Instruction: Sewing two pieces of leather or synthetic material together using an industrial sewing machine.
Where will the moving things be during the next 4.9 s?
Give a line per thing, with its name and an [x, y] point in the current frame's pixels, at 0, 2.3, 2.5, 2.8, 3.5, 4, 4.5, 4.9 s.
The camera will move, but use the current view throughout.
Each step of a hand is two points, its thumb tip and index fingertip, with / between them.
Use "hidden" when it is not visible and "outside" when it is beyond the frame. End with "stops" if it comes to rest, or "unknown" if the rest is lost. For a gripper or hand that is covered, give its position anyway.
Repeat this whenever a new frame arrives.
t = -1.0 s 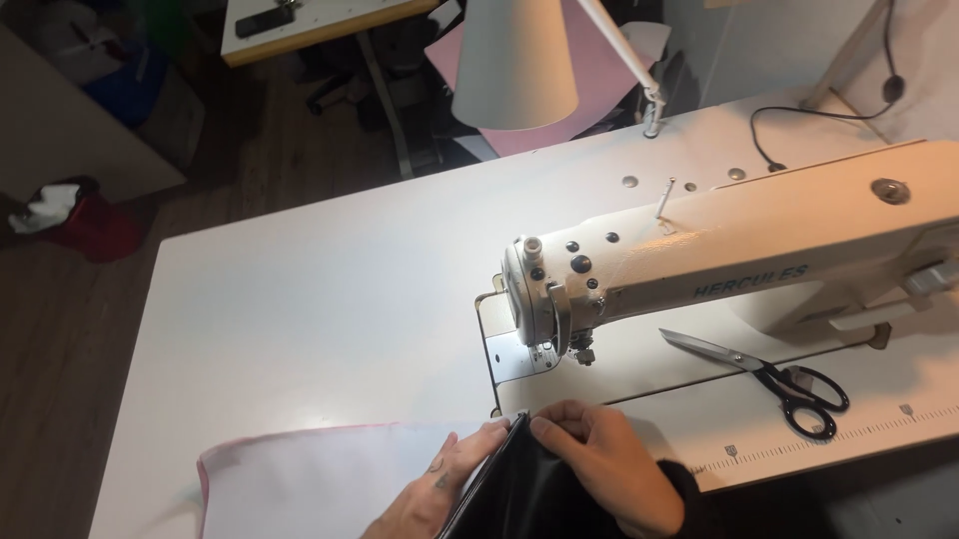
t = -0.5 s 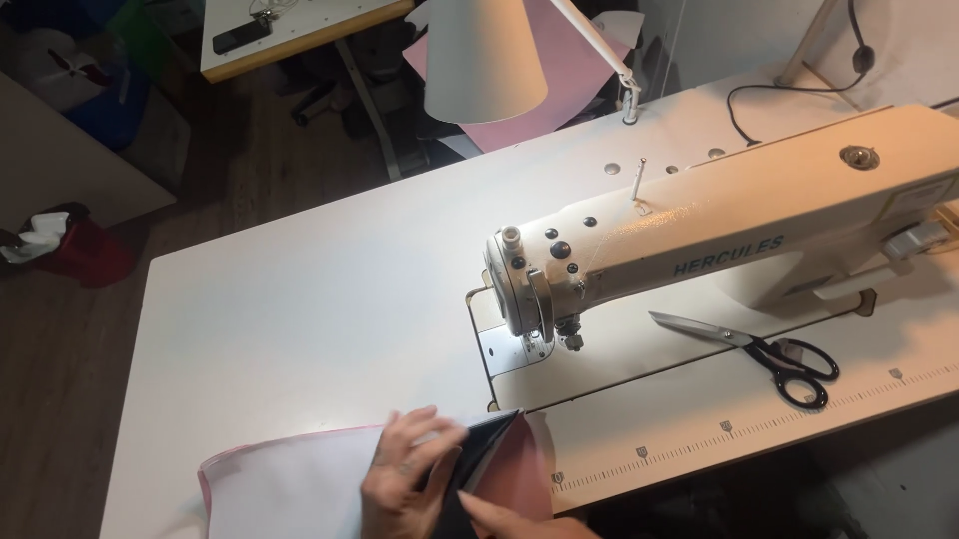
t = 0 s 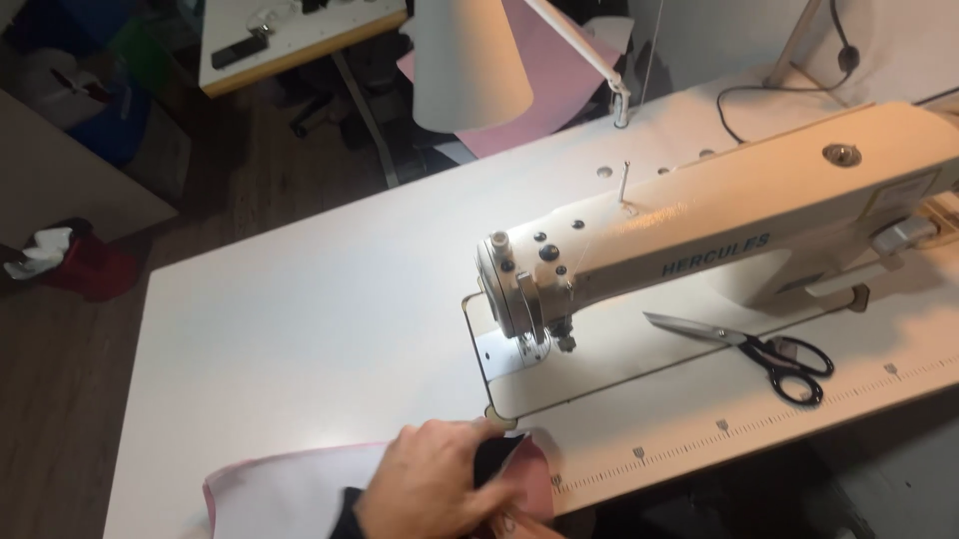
black-handled scissors: [746, 343] hidden [597, 479] [598, 480] [803, 357] [765, 315] stops
black, pink and white leather panels: [412, 500] [449, 485] [448, 487] [445, 491] [415, 501] [416, 506] [411, 501] [426, 488]
left hand: [509, 465]/[506, 427] [538, 473]/[525, 458] [538, 476]/[524, 463] [535, 476]/[524, 464] [506, 463]/[506, 462] [499, 476]/[510, 442] [505, 476]/[521, 419] [517, 458]/[524, 423]

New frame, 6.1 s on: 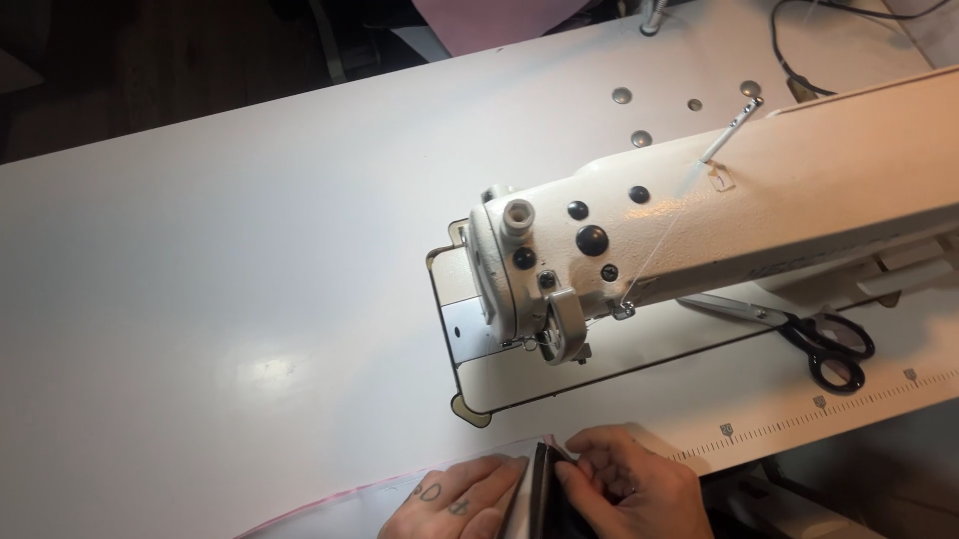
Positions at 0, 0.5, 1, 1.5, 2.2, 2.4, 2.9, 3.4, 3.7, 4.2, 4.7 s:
black, pink and white leather panels: [412, 506] [414, 508] [400, 510] [399, 508] [413, 514] [413, 514] [408, 532] [388, 535] outside outside [314, 468]
left hand: [495, 499]/[509, 467] [519, 501]/[543, 451] [509, 487]/[525, 442] [507, 487]/[538, 452] [509, 482]/[545, 452] [506, 481]/[539, 449] [512, 483]/[542, 445] [514, 490]/[534, 452] [528, 487]/[480, 413] [534, 470]/[512, 465] [503, 359]/[486, 327]
right hand: [565, 463]/[574, 441] [569, 467]/[558, 433] [562, 462]/[569, 454] [553, 450]/[565, 448] [552, 430]/[572, 453] [556, 436]/[570, 450] [572, 455]/[598, 457] [578, 486]/[544, 433] [573, 485]/[548, 430] [577, 477]/[556, 429] [556, 411]/[550, 359]

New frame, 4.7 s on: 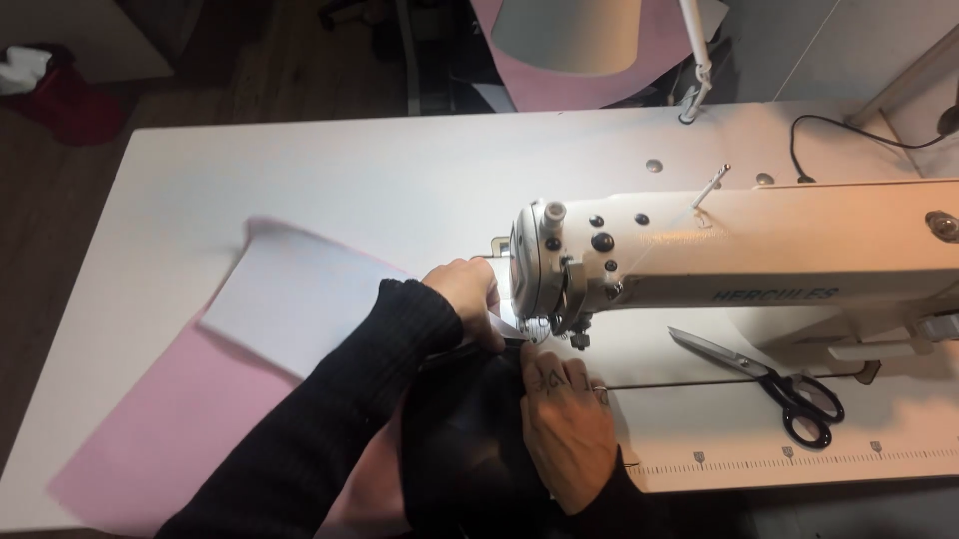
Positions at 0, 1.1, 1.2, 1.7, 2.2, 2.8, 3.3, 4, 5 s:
black, pink and white leather panels: [322, 397] [304, 353] [304, 344] [301, 345] [300, 346] [300, 343] [297, 350] [297, 353] [298, 364]
left hand: [495, 346]/[485, 320] [497, 314]/[482, 300] [495, 313]/[483, 300] [491, 318]/[479, 301] [494, 314]/[479, 304] stops
right hand: [530, 396]/[533, 350] [519, 374]/[514, 320] [514, 374]/[512, 321] [515, 375]/[509, 323] [514, 375]/[506, 325] [510, 376]/[507, 323] [511, 378]/[506, 325] stops

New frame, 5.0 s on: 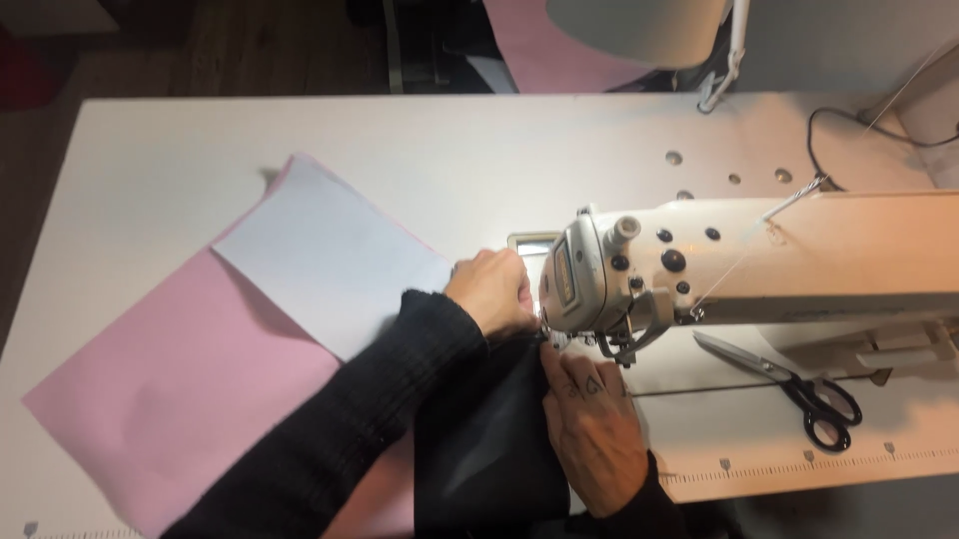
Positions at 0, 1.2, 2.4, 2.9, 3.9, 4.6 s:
black, pink and white leather panels: [318, 382] [325, 398] [324, 396] [322, 400] [310, 398] [311, 415]
right hand: [550, 400]/[545, 344] [623, 419]/[629, 392] [696, 410]/[709, 382] [690, 410]/[703, 382] [692, 410]/[701, 387] [682, 416]/[691, 391]

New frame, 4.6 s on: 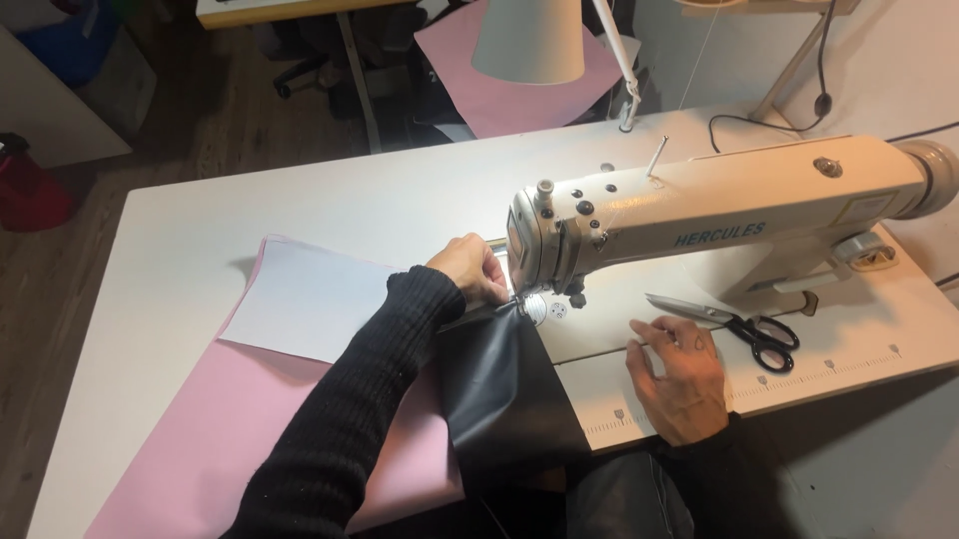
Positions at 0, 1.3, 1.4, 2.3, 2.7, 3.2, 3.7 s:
black, pink and white leather panels: [333, 389] [340, 374] [342, 375] [435, 422] [435, 429] [434, 404] [420, 396]
left hand: [505, 296]/[498, 290] [500, 282]/[494, 283] [503, 284]/[495, 284] [515, 294]/[505, 295] [512, 299]/[501, 301] [476, 353]/[508, 275] [447, 316]/[474, 307]
right hand: [634, 342]/[636, 319] [623, 347]/[621, 317] [621, 351]/[620, 320] [587, 367]/[599, 340] [586, 353]/[591, 341] [595, 398]/[617, 359] [580, 392]/[590, 384]

